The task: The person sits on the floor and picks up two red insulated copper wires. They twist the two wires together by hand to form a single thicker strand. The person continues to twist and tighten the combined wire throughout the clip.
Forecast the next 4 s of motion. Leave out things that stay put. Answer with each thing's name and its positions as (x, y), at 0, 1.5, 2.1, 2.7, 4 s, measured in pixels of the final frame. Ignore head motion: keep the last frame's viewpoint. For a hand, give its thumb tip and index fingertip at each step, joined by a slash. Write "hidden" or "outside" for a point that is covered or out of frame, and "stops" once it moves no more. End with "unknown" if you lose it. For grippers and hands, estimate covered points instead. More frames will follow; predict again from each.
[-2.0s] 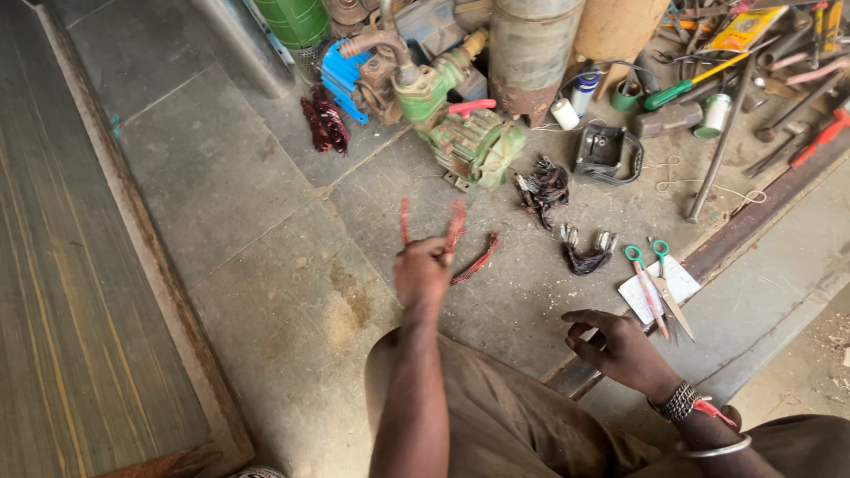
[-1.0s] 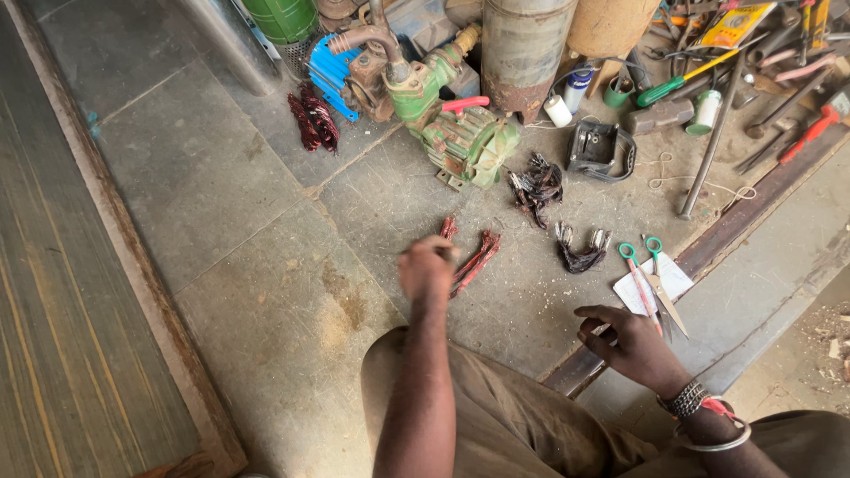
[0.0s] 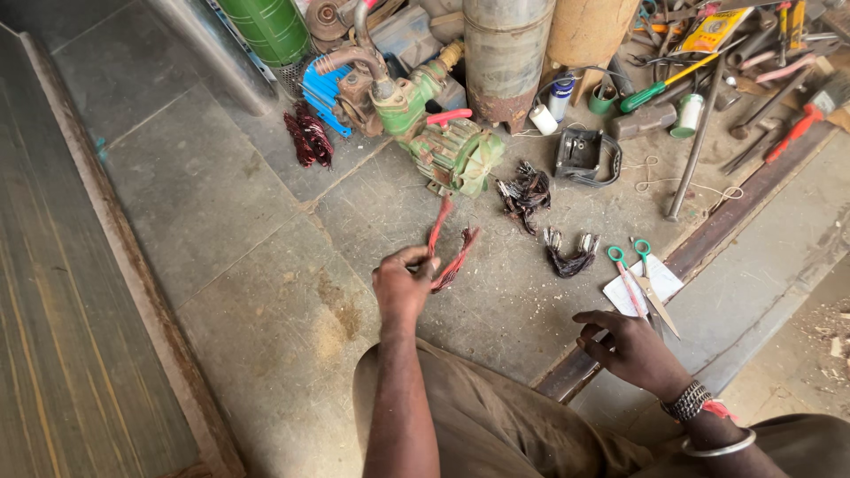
red copper wire bundle, longer: (432, 246) (551, 255) (581, 272) (598, 275) (567, 294)
left hand: (435, 260)/(430, 254) (549, 281)/(551, 252) (573, 293)/(573, 276) (580, 294)/(586, 280) (555, 304)/(559, 291)
right hand: (589, 344)/(575, 317) (589, 271)/(592, 258) (614, 292)/(606, 279) (618, 294)/(604, 288) (609, 325)/(609, 312)

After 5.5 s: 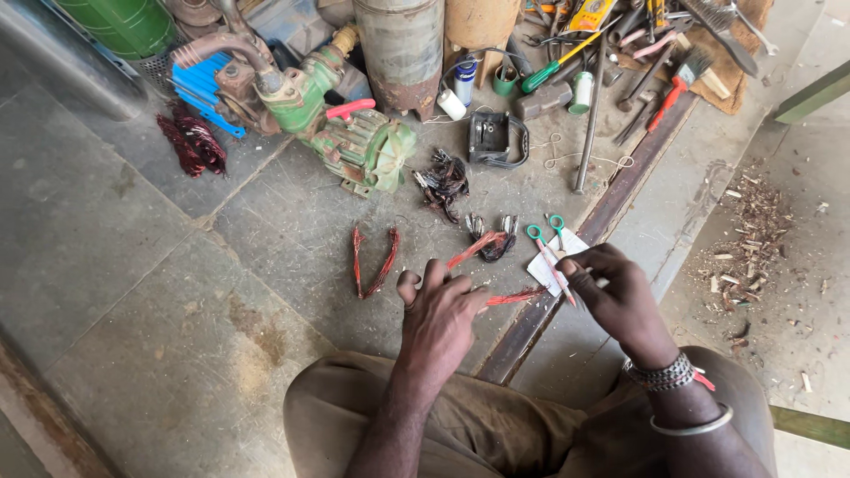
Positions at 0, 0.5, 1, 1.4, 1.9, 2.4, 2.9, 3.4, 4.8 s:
red copper wire bundle, longer: (481, 281) (493, 290) (490, 287) (473, 272) (464, 269) (472, 296) (526, 268) (478, 312) (436, 305)
left hand: (466, 309)/(484, 293) (483, 310)/(498, 303) (476, 309)/(492, 298) (468, 295)/(473, 285) (458, 281)/(460, 274) (458, 270)/(473, 281) (525, 334)/(523, 288) (481, 326)/(469, 322) (444, 311)/(434, 311)
right hand: (566, 271)/(564, 268) (550, 284)/(553, 288) (551, 283)/(554, 275) (544, 297)/(540, 296) (554, 302)/(558, 302) (602, 246)/(601, 247) (552, 247)/(531, 260) (523, 244)/(505, 257) (629, 106)/(637, 110)

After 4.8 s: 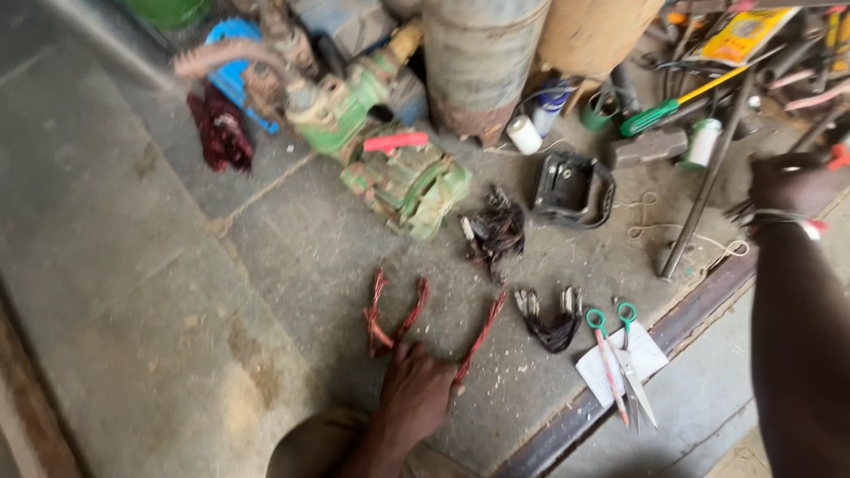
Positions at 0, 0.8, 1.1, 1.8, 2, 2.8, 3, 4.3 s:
red copper wire bundle, longer: (454, 374) (455, 378) (462, 377) (467, 376) (472, 370) (475, 369) (477, 371) (478, 360)
short rusty metal chisel: (815, 133) (581, 445) outside (468, 418) (467, 426) (483, 402) (511, 394) (487, 385)
left hand: (462, 386)/(451, 380) (446, 378)/(456, 377) (447, 371)/(454, 373) (457, 387)/(457, 378) (457, 381)/(461, 370) (460, 384)/(469, 372) (458, 386)/(466, 374) (472, 385)/(475, 372)
right hand: (759, 156)/(770, 162) (555, 401)/(558, 383) (503, 388)/(502, 381) (475, 359)/(477, 356) (474, 361)/(478, 354) (481, 344)/(483, 338) (495, 336)/(489, 329) (472, 337)/(473, 330)

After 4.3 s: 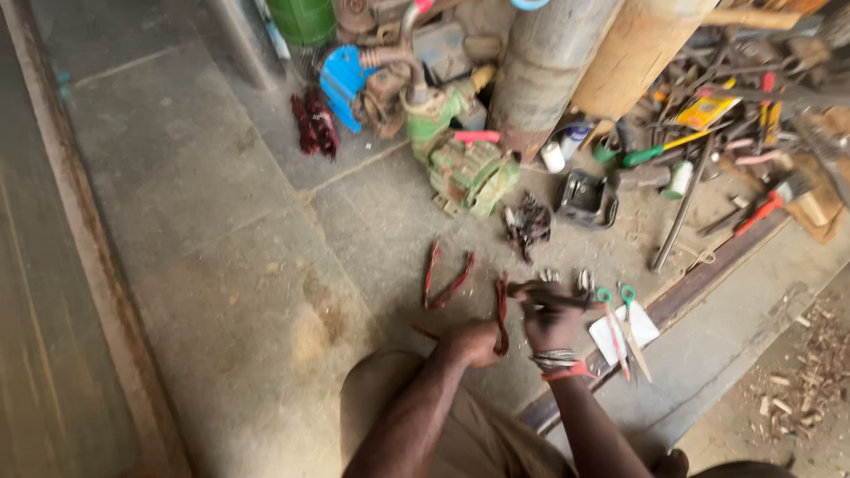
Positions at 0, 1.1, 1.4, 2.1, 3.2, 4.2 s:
short rusty metal chisel: (555, 297) (551, 295) (544, 297) (537, 265) (551, 295) (621, 250)
right hand: (514, 300)/(514, 294) (514, 295)/(519, 288) (514, 286)/(520, 281) (505, 276)/(511, 275) (511, 290)/(518, 291) (605, 267)/(618, 257)

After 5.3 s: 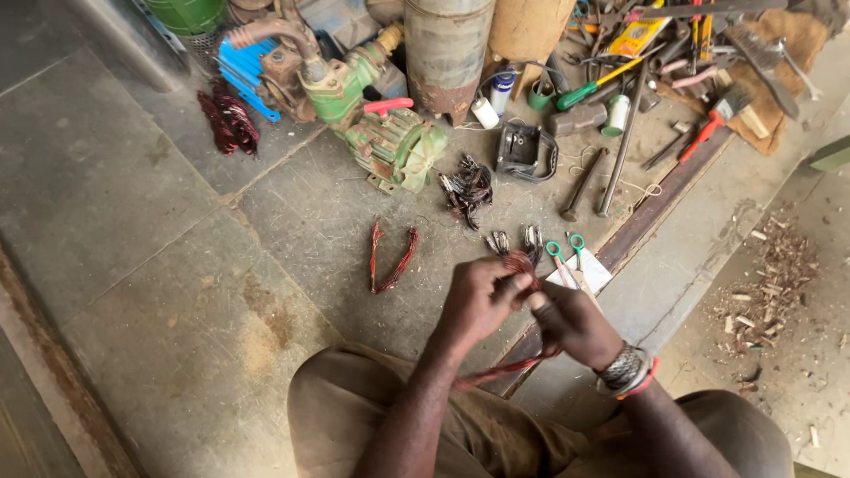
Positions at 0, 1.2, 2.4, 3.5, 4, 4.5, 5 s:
red copper wire bundle, longer: (535, 340) (532, 330) (559, 301) (588, 304) (550, 332) (541, 333) (545, 339)
red copper wire bundle, V-shaped: (388, 266) (388, 266) (388, 266) (388, 266) (390, 234) (463, 255) (399, 232)
left hand: (526, 277)/(524, 279) (515, 265)/(518, 275) (435, 255)/(410, 236) (408, 260)/(404, 256) (407, 244)/(400, 243) (437, 255)/(442, 241) (436, 244)/(426, 226)
right hand: (532, 301)/(518, 302) (550, 273)/(544, 275) (605, 250)/(604, 245) (624, 248)/(621, 258) (575, 268)/(571, 272) (553, 277)/(554, 281) (562, 278)/(562, 280)

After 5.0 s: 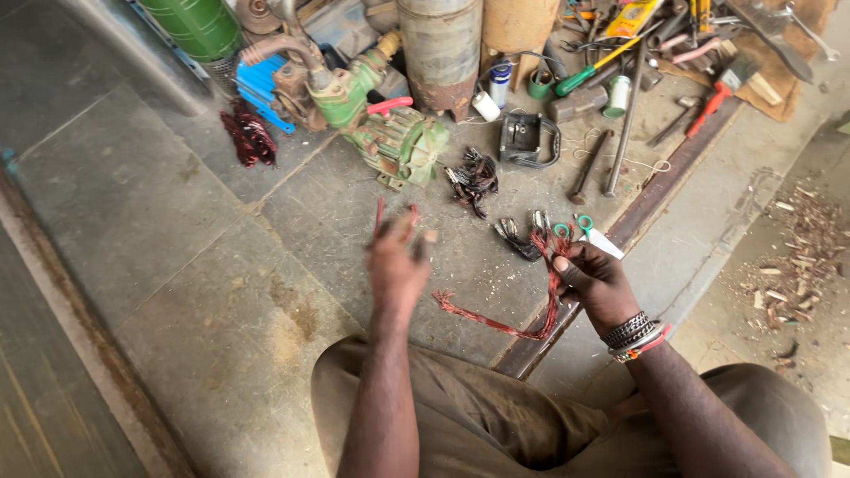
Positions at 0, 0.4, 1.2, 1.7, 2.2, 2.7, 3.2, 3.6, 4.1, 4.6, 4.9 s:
red copper wire bundle, longer: (546, 323) (552, 307) (517, 275) (513, 301) (524, 330) (513, 313) (512, 311) (516, 313) (510, 309) (510, 308) (524, 331)
red copper wire bundle, V-shaped: (394, 226) (377, 233) stops
left hand: (431, 235)/(420, 219) (546, 302)/(551, 294) (510, 258)/(509, 255) (501, 250)/(499, 244) (542, 293)/(535, 284) (533, 282)/(527, 274) (529, 278)/(526, 274) (533, 281)/(528, 277) (525, 281)/(518, 278) (518, 280)/(520, 269) (534, 293)/(535, 284)
right hand: (558, 261)/(559, 264) (561, 252)/(566, 250) (528, 291)/(530, 280) (523, 310)/(521, 299) (564, 268)/(560, 261) (563, 271)/(564, 258) (577, 266)/(561, 255) (579, 257)/(563, 252) (581, 269)/(556, 256) (555, 292)/(546, 262) (575, 251)/(562, 241)

